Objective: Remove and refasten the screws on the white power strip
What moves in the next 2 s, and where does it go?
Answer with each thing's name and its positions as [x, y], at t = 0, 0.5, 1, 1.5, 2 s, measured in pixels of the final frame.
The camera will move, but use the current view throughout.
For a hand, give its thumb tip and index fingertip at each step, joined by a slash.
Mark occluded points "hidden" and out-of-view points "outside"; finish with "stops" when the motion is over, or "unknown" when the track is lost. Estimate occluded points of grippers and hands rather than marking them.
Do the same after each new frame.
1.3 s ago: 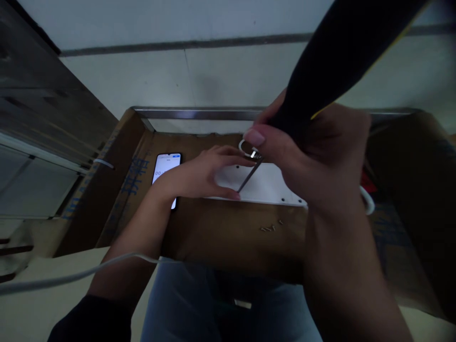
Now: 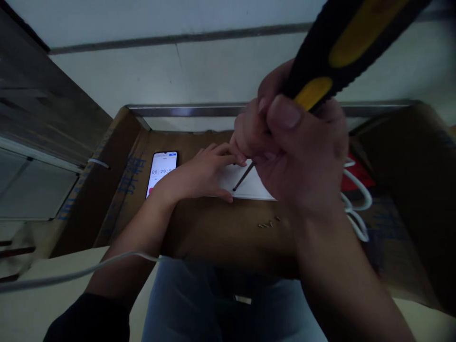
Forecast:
black and yellow screwdriver: [324, 71] [311, 69] [318, 77] [317, 88] [261, 114]
left hand: [230, 200]/[246, 166] [234, 200]/[246, 169] [232, 200]/[245, 170] [208, 151]/[204, 163] [211, 138]/[207, 160]
right hand: [251, 109]/[262, 114] [249, 89]/[265, 87] unknown

